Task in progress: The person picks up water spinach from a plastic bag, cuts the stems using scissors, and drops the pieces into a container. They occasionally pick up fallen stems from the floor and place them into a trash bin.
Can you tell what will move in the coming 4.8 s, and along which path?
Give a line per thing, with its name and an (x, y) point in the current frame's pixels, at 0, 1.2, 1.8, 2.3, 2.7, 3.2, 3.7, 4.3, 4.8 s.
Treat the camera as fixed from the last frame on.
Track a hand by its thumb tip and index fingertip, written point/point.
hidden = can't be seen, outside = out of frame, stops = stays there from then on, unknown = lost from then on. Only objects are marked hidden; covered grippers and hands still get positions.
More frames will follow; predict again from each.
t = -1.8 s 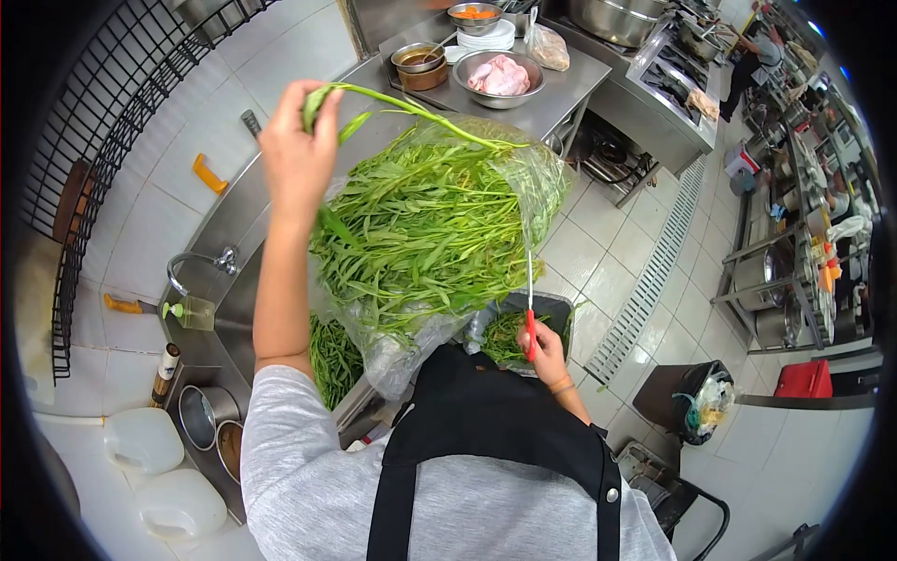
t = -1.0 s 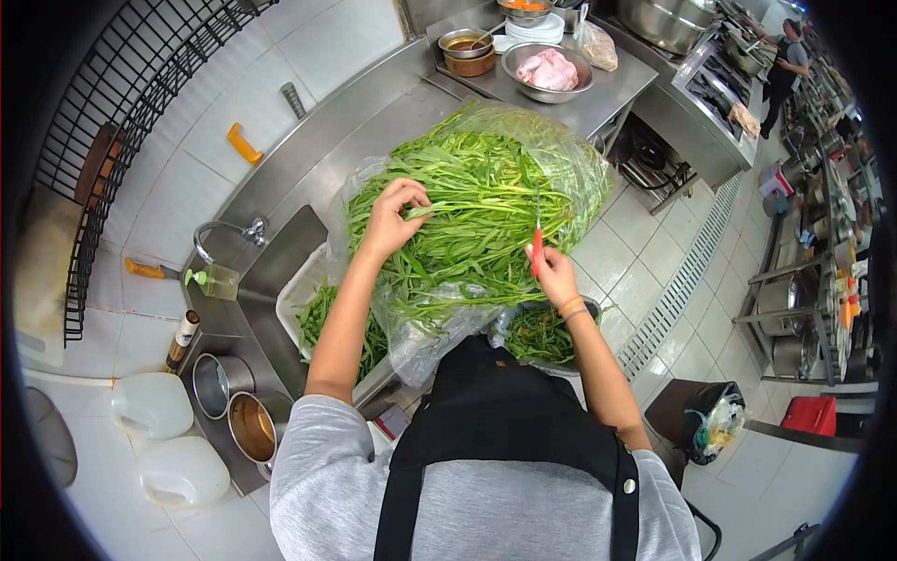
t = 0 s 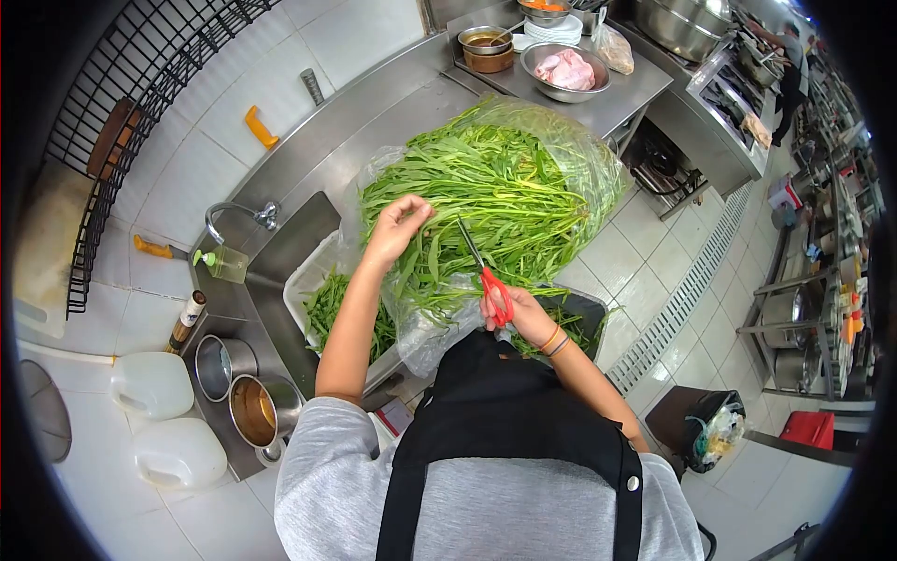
red-handled scissors: (486, 273) (523, 301) (526, 330) (574, 353) (529, 318) (536, 321) (565, 344) (574, 378) (571, 360)
leafy water spinach stalks: hidden hidden (510, 295) (516, 289) (481, 266) (493, 302) (543, 316) (561, 334) (527, 327)
left hand: (428, 210)/(426, 207) (398, 204)/(398, 196) (486, 306)/(484, 294) (521, 298)/(509, 288) (466, 273)/(455, 260) (481, 310)/(489, 297) (525, 337)/(533, 328) (528, 362)/(542, 351) (547, 336)/(547, 334)
right hand: (493, 286)/(488, 313) (532, 312)/(529, 336) (542, 331)/(537, 364) (577, 358)/(571, 380) (537, 328)/(535, 354) (540, 338)/(537, 354) (565, 363)/(564, 375) (575, 408)/(582, 408) (572, 365)/(570, 383)

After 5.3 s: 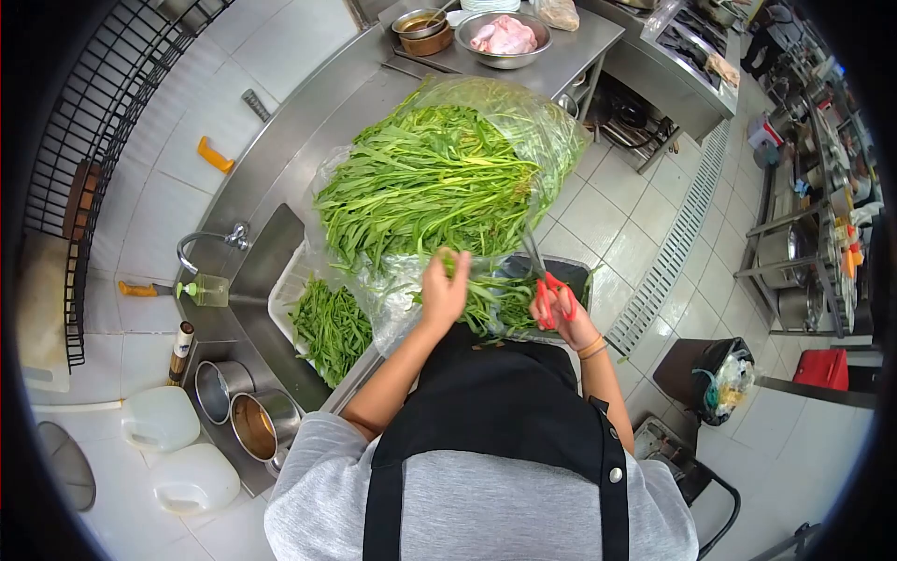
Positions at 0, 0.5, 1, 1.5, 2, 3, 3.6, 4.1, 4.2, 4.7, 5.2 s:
red-handled scissors: (542, 278) (474, 256) (457, 259) (462, 266) (460, 248) (458, 295) (455, 307) (455, 303) (467, 304) (469, 223) (489, 259)
leafy water spinach stalks: (469, 292) (264, 280) hidden hidden hidden hidden hidden hidden hidden hidden hidden
small bunch of water spinach: hidden hidden (409, 215) (396, 225) (407, 229) (391, 265) (395, 270) (379, 288) (361, 292) hidden hidden
handful of water spinach: hidden hidden hidden hidden hidden hidden hidden hidden hidden (390, 190) (419, 250)
left hand: (465, 256)/(459, 266) (279, 240)/(284, 243) (391, 225)/(380, 210) (389, 223)/(386, 214) (399, 229)/(391, 219) (389, 275)/(374, 270) (389, 280)/(377, 275) (384, 288)/(374, 285) (366, 287)/(358, 286) (397, 187)/(379, 176) (427, 236)/(415, 228)
right hand: (562, 281)/(545, 312) (474, 263)/(480, 287) (462, 269)/(464, 295) (466, 275)/(470, 302) (462, 259)/(466, 283) (461, 306)/(470, 330) (467, 315)/(475, 343) (461, 318)/(471, 335) (473, 317)/(481, 337) (478, 221)/(473, 256) (504, 268)/(487, 298)

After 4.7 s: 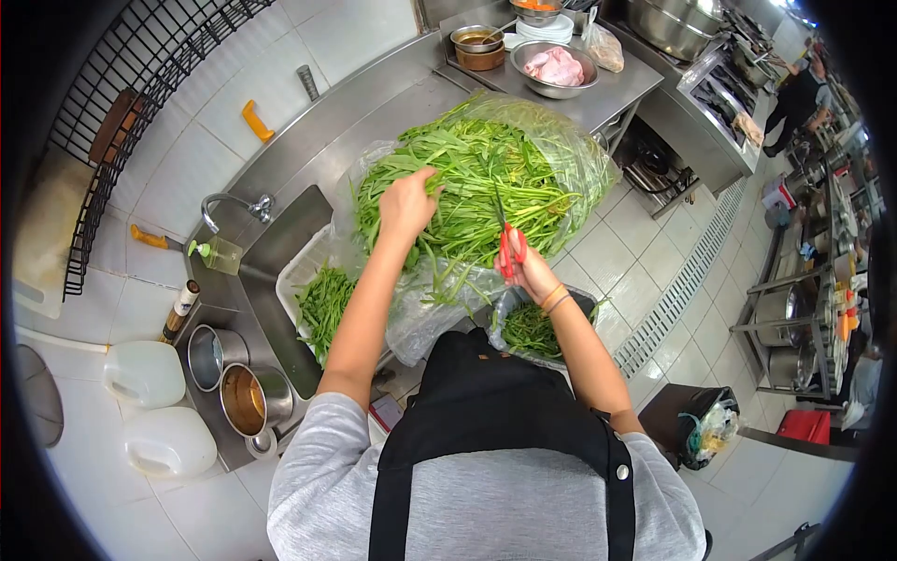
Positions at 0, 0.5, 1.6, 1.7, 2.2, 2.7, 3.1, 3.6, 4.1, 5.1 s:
red-handled scissors: (506, 233) (522, 269) (529, 269) (529, 270) (518, 289) (489, 272) (501, 284) (497, 287) (492, 261) (540, 286)
handful of water spinach: (437, 188) (458, 250) (465, 240) (466, 245) (438, 254) (428, 241) (427, 249) (418, 262) (385, 254) (434, 203)
left hand: (445, 187)/(429, 173) (469, 237)/(457, 228) (468, 233)/(463, 221) (469, 243)/(466, 228) (439, 244)/(430, 235) (430, 227)/(424, 215) (428, 244)/(427, 229) (413, 257)/(404, 247) (379, 232)/(369, 234) (422, 189)/(418, 159)
right hand: (516, 232)/(504, 265) (535, 279)/(513, 306) (535, 282)/(527, 308) (536, 282)/(527, 309) (528, 300)/(518, 323) (503, 277)/(489, 309) (513, 293)/(495, 322) (502, 294)/(497, 320) (495, 272)/(493, 298) (550, 316)/(539, 333)

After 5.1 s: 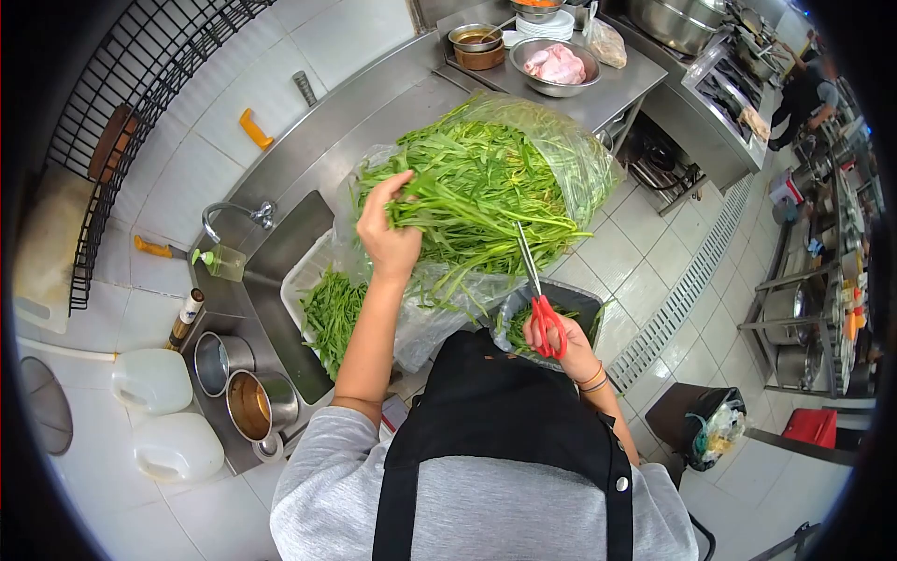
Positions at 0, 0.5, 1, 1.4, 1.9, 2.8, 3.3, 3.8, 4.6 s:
red-handled scissors: (538, 297) (522, 294) (495, 293) (495, 298) (481, 287) (501, 253) (483, 259) (489, 270) (509, 269)
handful of water spinach: (428, 215) (401, 230) (390, 252) (390, 254) (392, 261) (442, 215) (433, 223) (395, 227) (373, 252)
left hand: (416, 200)/(410, 171) (387, 213)/(380, 200) (380, 230)/(373, 224) (380, 233)/(374, 228) (381, 238)/(376, 236) (431, 208)/(441, 181) (425, 222)/(430, 200) (391, 198)/(384, 199) (351, 219)/(352, 218)
right hand: (548, 329)/(538, 344) (540, 312)/(521, 342) (526, 294)/(501, 338) (527, 301)/(506, 345) (505, 285)/(490, 328) (510, 257)/(495, 289) (484, 270)/(482, 299) (498, 271)/(492, 304) (507, 286)/(506, 302)

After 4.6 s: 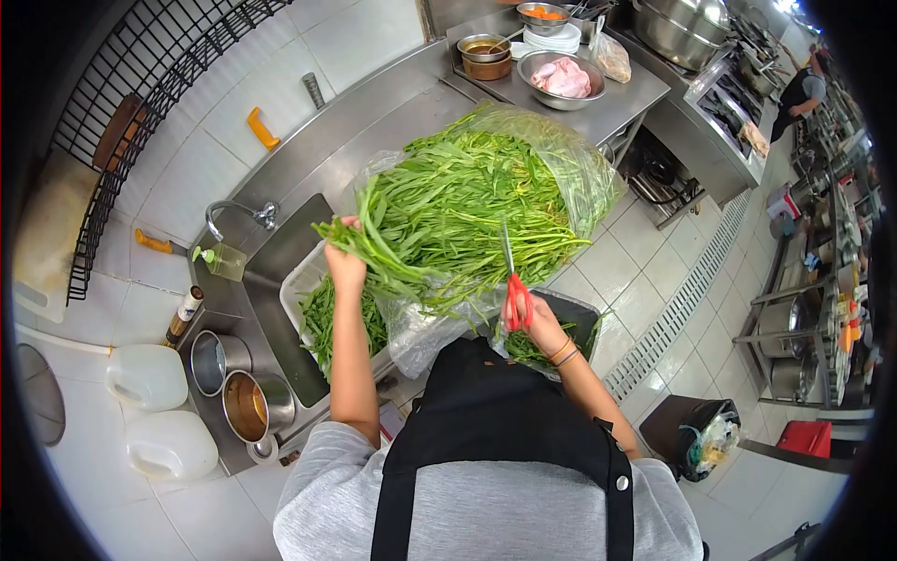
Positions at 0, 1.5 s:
red-handled scissors: (513, 278) (624, 265)
handful of water spinach: (378, 257) (328, 303)
left hand: (358, 223)/(359, 222) (409, 246)/(401, 234)
right hand: (511, 295)/(509, 311) (618, 284)/(597, 286)

